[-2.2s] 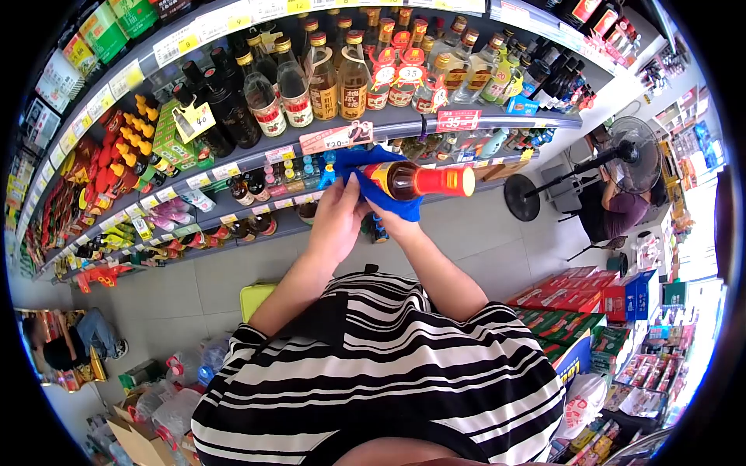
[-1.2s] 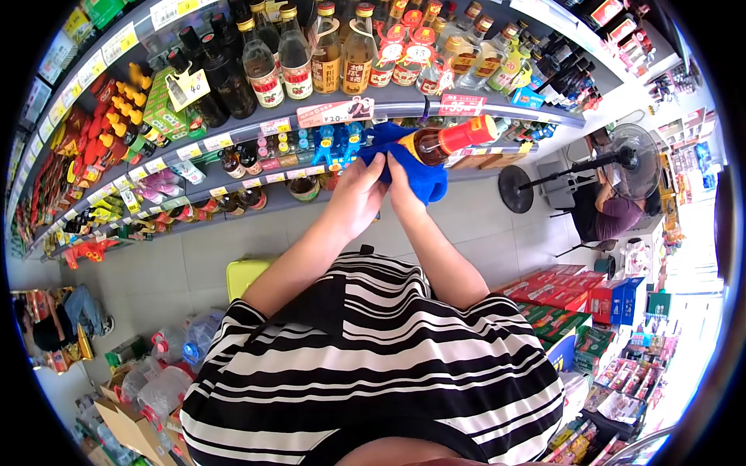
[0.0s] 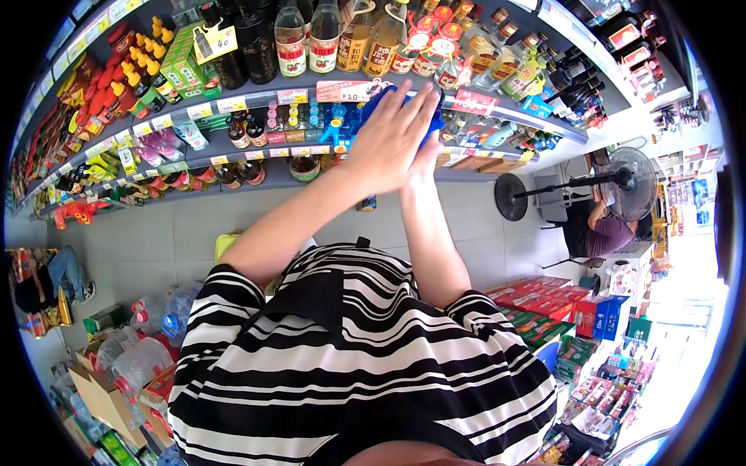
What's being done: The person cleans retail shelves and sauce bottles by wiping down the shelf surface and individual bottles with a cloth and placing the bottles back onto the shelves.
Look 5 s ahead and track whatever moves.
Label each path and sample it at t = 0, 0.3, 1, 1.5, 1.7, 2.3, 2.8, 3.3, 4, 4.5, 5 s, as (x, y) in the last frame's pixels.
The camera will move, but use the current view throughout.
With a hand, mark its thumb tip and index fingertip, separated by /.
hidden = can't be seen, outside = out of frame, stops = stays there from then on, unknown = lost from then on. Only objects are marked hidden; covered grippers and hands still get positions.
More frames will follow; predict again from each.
red-capped sauce bottle with red and yellow label: hidden hidden hidden hidden (388, 110) (381, 89) (367, 106) (358, 94) (363, 114) (352, 106) (368, 136)
blue cleaning cloth: (396, 113) (362, 127) (351, 121) (390, 128) (330, 126) (339, 103) (350, 158) (364, 157) (366, 189) (416, 116) (409, 123)
left hand: (439, 152)/(433, 103) (448, 139)/(440, 84) (424, 123)/(412, 76) (400, 75)/(386, 38) (410, 101)/(407, 56) (408, 146)/(402, 93) (353, 64)/(359, 64) (369, 55)/(376, 49) (365, 64)/(364, 54) (315, 77)/(315, 71) (358, 173)/(350, 155)
right hand: (437, 116)/(410, 95) (426, 112)/(395, 91) (412, 108)/(376, 86) (401, 100)/(367, 86) (406, 102)/(367, 84) (395, 95)/(357, 88) (372, 123)/(350, 109) (352, 131)/(353, 113) (385, 147)/(350, 124) (390, 112)/(405, 103) (425, 94)/(416, 94)

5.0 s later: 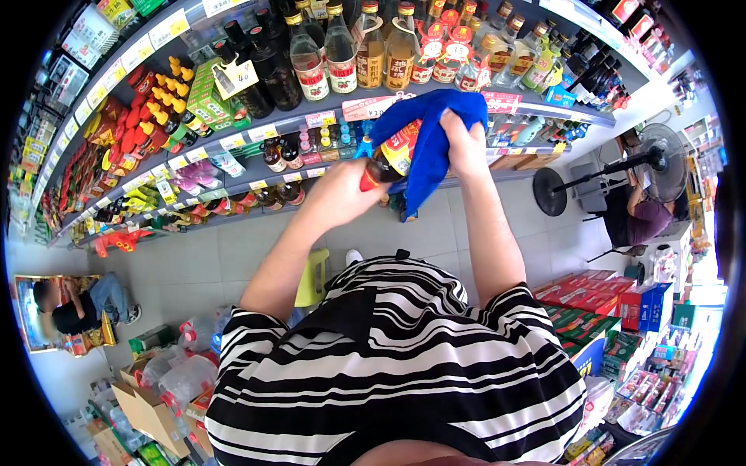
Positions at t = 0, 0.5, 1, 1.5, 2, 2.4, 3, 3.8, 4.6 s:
red-capped sauce bottle with red and yellow label: (394, 155) (391, 191) (349, 128) (327, 174) (336, 193) (388, 174) (477, 172) (497, 147) (519, 149)
blue cleaning cloth: (431, 137) (382, 164) (347, 154) (345, 206) (355, 228) (415, 171) (509, 170) (524, 172) (534, 148)
left hand: (389, 191)/(380, 174) (369, 224)/(360, 230) (349, 201)/(346, 190) (333, 166)/(333, 161) (327, 148)/(337, 155) (356, 139)/(362, 144) (439, 154)/(445, 157) (475, 144)/(486, 150) (499, 158)/(514, 162)
right hand: (442, 107)/(434, 108) (433, 122)/(402, 121) (320, 158)/(329, 149) (327, 218)/(332, 197) (360, 213)/(341, 202) (417, 192)/(422, 181) (520, 150)/(512, 149) (522, 175)/(514, 161) (527, 161)/(524, 137)

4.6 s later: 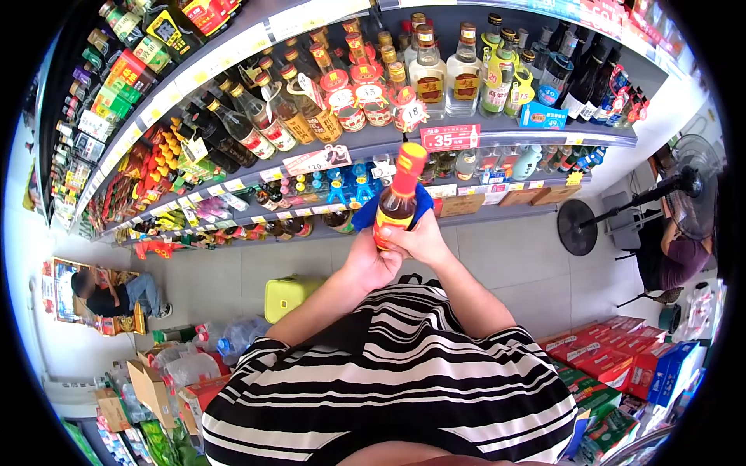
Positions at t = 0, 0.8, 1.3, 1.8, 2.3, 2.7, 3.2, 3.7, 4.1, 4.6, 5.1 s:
red-capped sauce bottle with red and yellow label: (396, 207) (379, 224) (403, 242) (372, 214) (380, 231) (381, 254) (377, 261) (380, 253) (384, 243) (383, 236) (372, 198)
blue cleaning cloth: (402, 207) (395, 270) (432, 215) (420, 246) (427, 253) (381, 296) (379, 316) (386, 313) (386, 308) (427, 223) (414, 238)
left hand: (385, 217)/(402, 221) (363, 165)/(358, 175) (385, 176)/(384, 183) (354, 154)/(351, 161) (348, 172)/(360, 169) (362, 199)/(367, 191) (365, 204)/(366, 203) (368, 177)/(371, 178) (382, 161)/(378, 177) (393, 147)/(383, 164) (360, 133)/(356, 148)
right hand: (381, 226)/(389, 194) (395, 255)/(388, 225) (407, 231)/(411, 242) (403, 291)/(403, 259) (409, 271)/(429, 230) (424, 261)/(399, 229) (422, 255)/(375, 251) (413, 252)/(376, 251) (405, 248)/(368, 247) (396, 240)/(394, 207) (383, 267)/(382, 247)

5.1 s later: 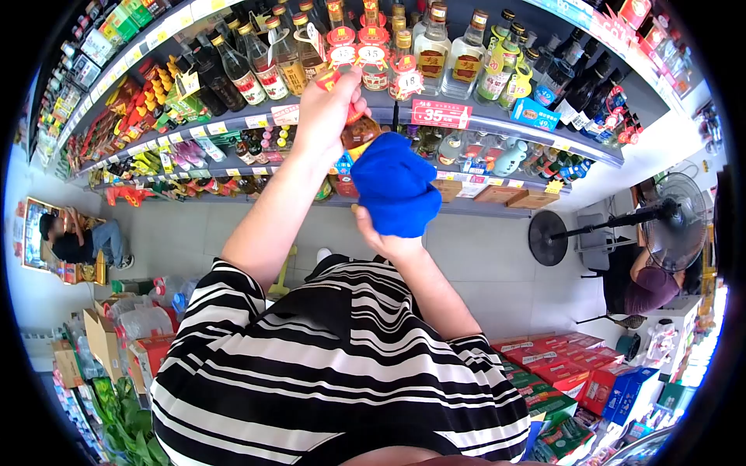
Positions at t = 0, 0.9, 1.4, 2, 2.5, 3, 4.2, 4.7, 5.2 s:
red-capped sauce bottle with red and yellow label: (360, 134) (283, 128) (238, 5) outside outside outside outside outside outside
blue cleaning cloth: (395, 184) (364, 211) (384, 227) (402, 225) (394, 217) (392, 217) (389, 222) stops
left hand: (362, 70)/(355, 83) (258, 60)/(255, 70) outside unknown
right hand: (358, 209)/(361, 188) (367, 177)/(362, 193) (386, 201)/(385, 215) (414, 200)/(411, 217) (406, 194)/(404, 209) (402, 192)/(401, 212) (400, 197)/(400, 219) stops

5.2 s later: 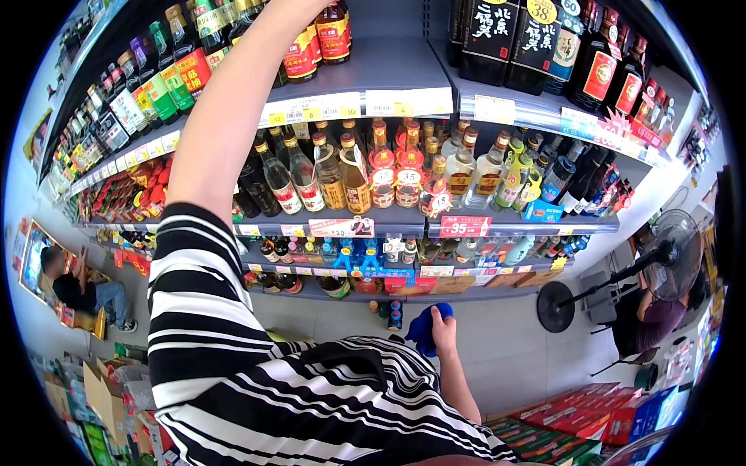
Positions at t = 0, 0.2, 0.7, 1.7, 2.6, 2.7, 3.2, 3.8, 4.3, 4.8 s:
blue cleaning cloth: (425, 330) (428, 324) (462, 348) (432, 341) (409, 352) (411, 352) (479, 331) (500, 325) (505, 316) (530, 308)
gold-capped chili oil bottle with red label: (374, 308) (374, 308) (374, 308) (374, 308) (368, 312) (367, 319) (416, 326) (502, 310) (505, 305) (511, 311)
left hand: outside (385, 154)/(387, 148) (291, 361)/(295, 365) (370, 314)/(366, 310) (364, 316)/(357, 313) (364, 320)/(357, 317) (404, 330)/(405, 318) (493, 324)/(501, 290) (485, 342)/(482, 313) (483, 338)/(479, 316)
right hand: (435, 307)/(433, 322) (438, 303)/(435, 319) (465, 343)/(462, 352) (430, 345)/(424, 351) (408, 357)/(406, 360) (415, 354)/(411, 357) (478, 344)/(475, 340) (483, 321)/(496, 306) (516, 306)/(509, 291) (536, 293)/(540, 283)

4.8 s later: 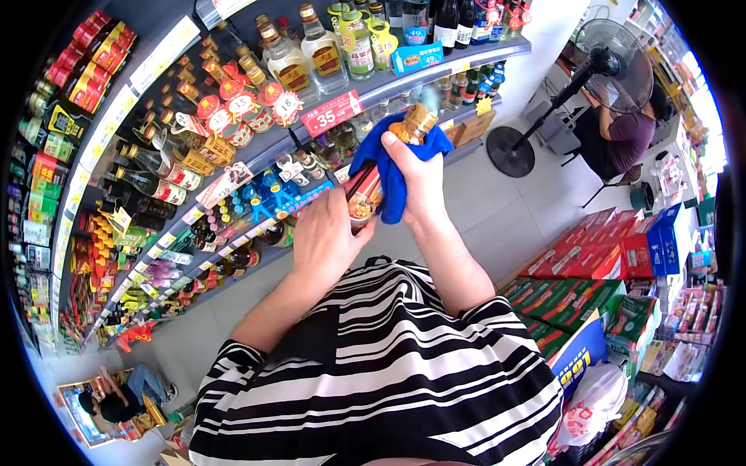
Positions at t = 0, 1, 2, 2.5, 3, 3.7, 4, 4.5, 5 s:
blue cleaning cloth: (396, 161) (455, 193) (417, 195) (406, 181) (417, 145) (443, 148) (441, 149) (443, 155) (425, 125)
gold-capped chili oil bottle with red label: (379, 175) (406, 210) (377, 235) (381, 272) (379, 218) (388, 209) (383, 184) (386, 169) (387, 152)
left hand: (369, 222)/(343, 200) (409, 271)/(378, 230) (373, 278)/(360, 228) (358, 320)/(398, 302) (387, 270)/(392, 239) (396, 271)/(397, 238) (396, 247)/(390, 215) (387, 227)/(362, 197) (396, 210)/(375, 181)
right hand: (387, 139)/(396, 125) (422, 185)/(440, 141) (385, 283)/(378, 130) (493, 151)/(392, 120) (443, 97)/(421, 108) (477, 102)/(450, 109) (452, 112)/(419, 125) (467, 113)/(440, 114) (486, 117)/(429, 71)

